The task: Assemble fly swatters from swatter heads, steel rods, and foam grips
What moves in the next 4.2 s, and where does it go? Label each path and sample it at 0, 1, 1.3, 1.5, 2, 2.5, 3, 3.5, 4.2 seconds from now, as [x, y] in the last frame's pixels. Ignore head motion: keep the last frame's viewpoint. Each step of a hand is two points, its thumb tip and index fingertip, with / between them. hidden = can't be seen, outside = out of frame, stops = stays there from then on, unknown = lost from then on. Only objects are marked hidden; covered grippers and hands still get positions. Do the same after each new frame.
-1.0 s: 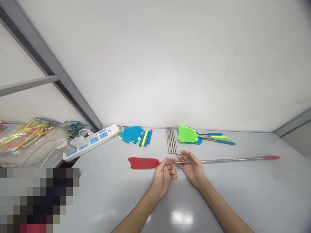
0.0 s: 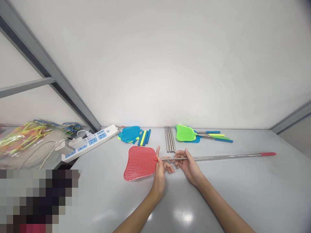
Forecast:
red fly swatter with long steel rod: [200, 159] [202, 155] [205, 155] [209, 156] [208, 158] [207, 159] [209, 159] [212, 157] [209, 151]
left hand: [159, 158]/[160, 148] [148, 155]/[159, 154] [149, 155]/[159, 153] [152, 156]/[160, 154] [154, 159]/[163, 157] [155, 160]/[165, 158] [156, 159]/[166, 157] [156, 156]/[166, 157] [161, 158]/[172, 159]
right hand: [186, 150]/[177, 153] [200, 145]/[198, 145] [200, 145]/[201, 148] [201, 145]/[202, 151] [203, 148]/[203, 155] [202, 149]/[201, 155] [201, 148]/[201, 155] [206, 147]/[205, 151] [226, 147]/[220, 143]

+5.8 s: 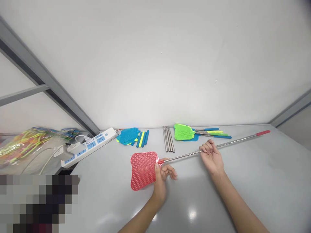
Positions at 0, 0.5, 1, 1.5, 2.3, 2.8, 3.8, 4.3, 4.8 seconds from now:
red fly swatter with long steel rod: [202, 151] [201, 152] [200, 152] [204, 150] [205, 150] [208, 153] [209, 157] [205, 152] [206, 154]
left hand: [158, 163]/[175, 174] [159, 165]/[175, 176] [160, 165]/[175, 163] [160, 165]/[178, 179] [163, 166]/[179, 168] [158, 160]/[171, 166] [125, 148]/[131, 139] [145, 150]/[142, 139] [144, 150]/[142, 139]
right hand: [210, 142]/[214, 144] [207, 143]/[210, 144] [203, 144]/[205, 145] [200, 145]/[201, 146] [190, 150]/[188, 147] [184, 152]/[177, 156] [185, 151]/[180, 158] [186, 149]/[177, 153] [187, 151]/[178, 152]

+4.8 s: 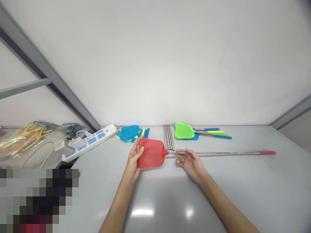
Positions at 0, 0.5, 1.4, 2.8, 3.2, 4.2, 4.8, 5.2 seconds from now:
red fly swatter with long steel rod: [206, 153] [208, 155] [209, 154] [209, 151] [212, 152] [216, 152] stops
left hand: [144, 147]/[142, 137] [145, 148]/[144, 138] [147, 148]/[148, 139] [147, 149]/[150, 144] [153, 153]/[157, 149] [159, 155]/[163, 152] stops
right hand: [186, 149]/[178, 151] [186, 149]/[183, 154] [182, 151]/[183, 153] [221, 142]/[224, 151] [224, 142]/[228, 151] [224, 142]/[228, 150] [222, 143]/[226, 150] [222, 142]/[226, 150]

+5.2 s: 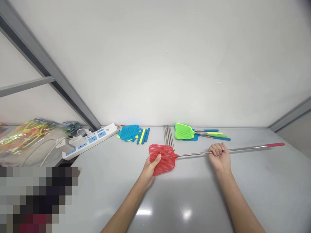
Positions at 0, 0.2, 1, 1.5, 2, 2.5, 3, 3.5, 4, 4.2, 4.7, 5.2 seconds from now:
red fly swatter with long steel rod: [216, 151] [215, 152] [214, 152] [213, 152] [214, 152] [214, 153] [216, 153] [216, 154] [217, 153] [218, 153] [213, 153] [206, 153]
left hand: [161, 155]/[165, 153] [161, 155]/[165, 153] [161, 155]/[165, 153] [162, 155]/[165, 153] [162, 156]/[165, 154] [163, 157]/[167, 155] [164, 158]/[169, 156] [163, 160]/[168, 156] [163, 160]/[168, 156] [163, 160]/[168, 156] [159, 155]/[164, 152] [145, 147]/[161, 145]
right hand: [221, 143]/[224, 150] [220, 143]/[223, 150] [219, 142]/[221, 150] [217, 143]/[219, 151] [217, 143]/[219, 151] [216, 144]/[219, 152] [216, 145]/[219, 152] [214, 145]/[217, 153] [213, 145]/[216, 154] [213, 145]/[216, 153] [209, 145]/[212, 152] [205, 145]/[207, 150]

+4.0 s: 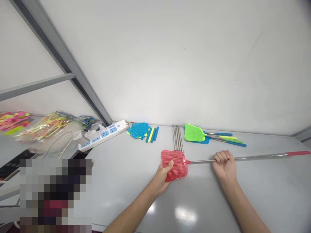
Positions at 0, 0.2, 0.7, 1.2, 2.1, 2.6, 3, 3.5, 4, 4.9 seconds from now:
red fly swatter with long steel rod: [232, 159] [233, 159] [228, 159] [220, 159] [219, 157] [209, 157] [209, 158] [208, 158] [213, 159] [217, 164]
left hand: [173, 161]/[177, 157] [173, 160]/[177, 157] [168, 155]/[173, 152] [156, 146]/[171, 145] [149, 145]/[172, 145] [140, 143]/[160, 139] [153, 147]/[157, 145] [160, 152]/[155, 158] [168, 157]/[162, 165] [177, 165]/[172, 171]
right hand: [227, 150]/[230, 159] [227, 150]/[229, 159] [222, 149]/[226, 157] [218, 149]/[220, 155] [213, 148]/[213, 152] [202, 149]/[201, 160] [201, 150]/[203, 164] [209, 147]/[207, 157] [221, 146]/[223, 153] [230, 148]/[234, 154]

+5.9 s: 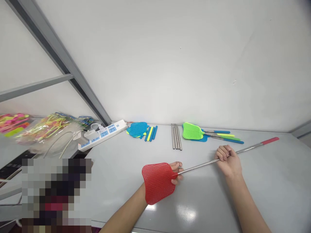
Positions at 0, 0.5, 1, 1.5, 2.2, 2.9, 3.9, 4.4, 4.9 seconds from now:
red fly swatter with long steel rod: [214, 161] [213, 162] [210, 162] [207, 162] [207, 162] [204, 163] [203, 165] stops
left hand: [177, 165]/[180, 166] [181, 171]/[175, 178] [180, 171]/[173, 177] [178, 170]/[171, 175] [176, 169]/[168, 173] [176, 169]/[175, 176] [175, 166]/[179, 176] stops
right hand: [226, 145]/[231, 152] [226, 146]/[231, 151] [224, 146]/[228, 151] [221, 147]/[224, 152] unknown

